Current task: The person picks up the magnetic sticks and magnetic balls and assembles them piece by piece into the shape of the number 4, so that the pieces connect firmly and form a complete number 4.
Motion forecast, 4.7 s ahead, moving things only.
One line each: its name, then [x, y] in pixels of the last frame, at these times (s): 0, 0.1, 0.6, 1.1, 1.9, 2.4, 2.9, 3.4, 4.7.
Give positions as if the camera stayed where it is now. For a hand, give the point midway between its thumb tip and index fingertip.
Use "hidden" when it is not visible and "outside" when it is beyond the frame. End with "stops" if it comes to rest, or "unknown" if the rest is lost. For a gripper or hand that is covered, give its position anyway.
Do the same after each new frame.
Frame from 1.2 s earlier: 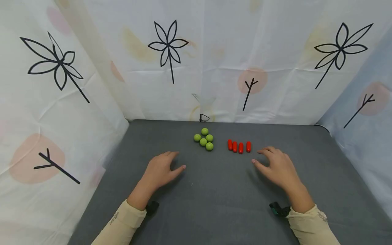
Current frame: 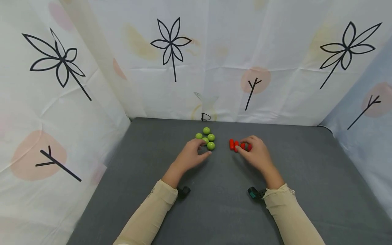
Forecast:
green magnetic ball: [211, 146] [211, 146] [211, 146] [212, 145] [212, 147] [212, 148] [209, 150] [206, 153] [203, 166]
red magnetic stick: [232, 144] [232, 144] [232, 144] [231, 142] [228, 144] [226, 144] [226, 145] [225, 150] [218, 166]
left hand: [208, 149] [210, 148] [212, 146] [213, 146] [212, 148] [212, 149] [210, 150] [207, 155] [203, 168]
right hand: [238, 146] [237, 145] [232, 143] [231, 143] [227, 145] [226, 145] [226, 146] [224, 152] [217, 168]

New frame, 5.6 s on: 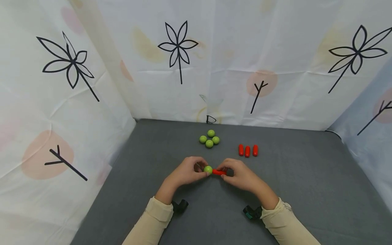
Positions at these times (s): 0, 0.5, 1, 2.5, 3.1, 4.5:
right hand: [219, 175] [218, 175] [217, 176] [217, 144] [216, 139] [216, 139]

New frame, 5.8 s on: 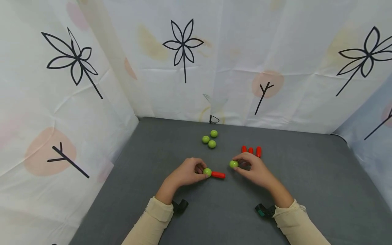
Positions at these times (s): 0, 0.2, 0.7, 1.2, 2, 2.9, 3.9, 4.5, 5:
green magnetic ball: [207, 172] [207, 172] [207, 172] [207, 172] [207, 172] [207, 171] [212, 168] [219, 168] [218, 168]
green magnetic ball: [233, 165] [235, 168] [235, 175] [232, 176] [229, 179] [229, 180] [225, 188] stops
left hand: [206, 175] [207, 175] [206, 175] [206, 175] [207, 175] [207, 173] [212, 168] [219, 167] [219, 167]
right hand: [232, 165] [234, 169] [234, 176] [232, 178] [231, 178] [230, 181] [227, 185] [245, 154] [244, 153]

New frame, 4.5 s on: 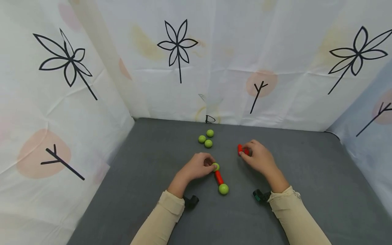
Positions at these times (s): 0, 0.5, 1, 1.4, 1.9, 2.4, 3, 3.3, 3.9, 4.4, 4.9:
red magnetic stick: [240, 149] [239, 149] [235, 150] [233, 151] [234, 163] [236, 181] [235, 184] stops
right hand: [241, 153] [240, 151] [237, 152] [234, 153] [236, 165] [236, 182] [235, 186] [234, 187] [235, 185] [236, 182] [235, 168]

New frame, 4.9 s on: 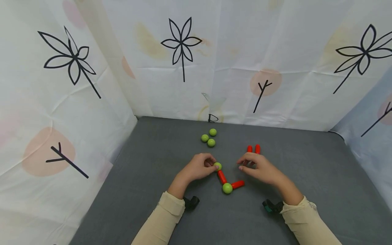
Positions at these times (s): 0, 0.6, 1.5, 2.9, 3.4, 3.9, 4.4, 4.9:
green magnetic ball: [211, 142] [211, 142] [211, 142] [222, 147] [233, 154] [243, 162] [248, 165] [247, 169]
left hand: [218, 167] [217, 167] [217, 167] [218, 166] [220, 165] [230, 177] [233, 188] [231, 189]
right hand: [238, 167] [226, 152] [213, 142] [222, 147] [233, 155] [245, 162] [249, 166] [249, 171]

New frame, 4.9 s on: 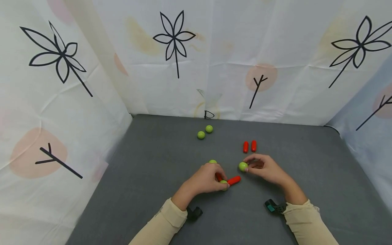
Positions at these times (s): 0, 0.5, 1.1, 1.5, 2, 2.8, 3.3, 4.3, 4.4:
left hand: [227, 186] [226, 185] [226, 185] [226, 185] [226, 181] [217, 170] [215, 169] [215, 162] [214, 162]
right hand: [244, 167] [245, 171] [244, 171] [244, 169] [243, 171] [249, 152] [246, 147] [243, 148] [242, 147]

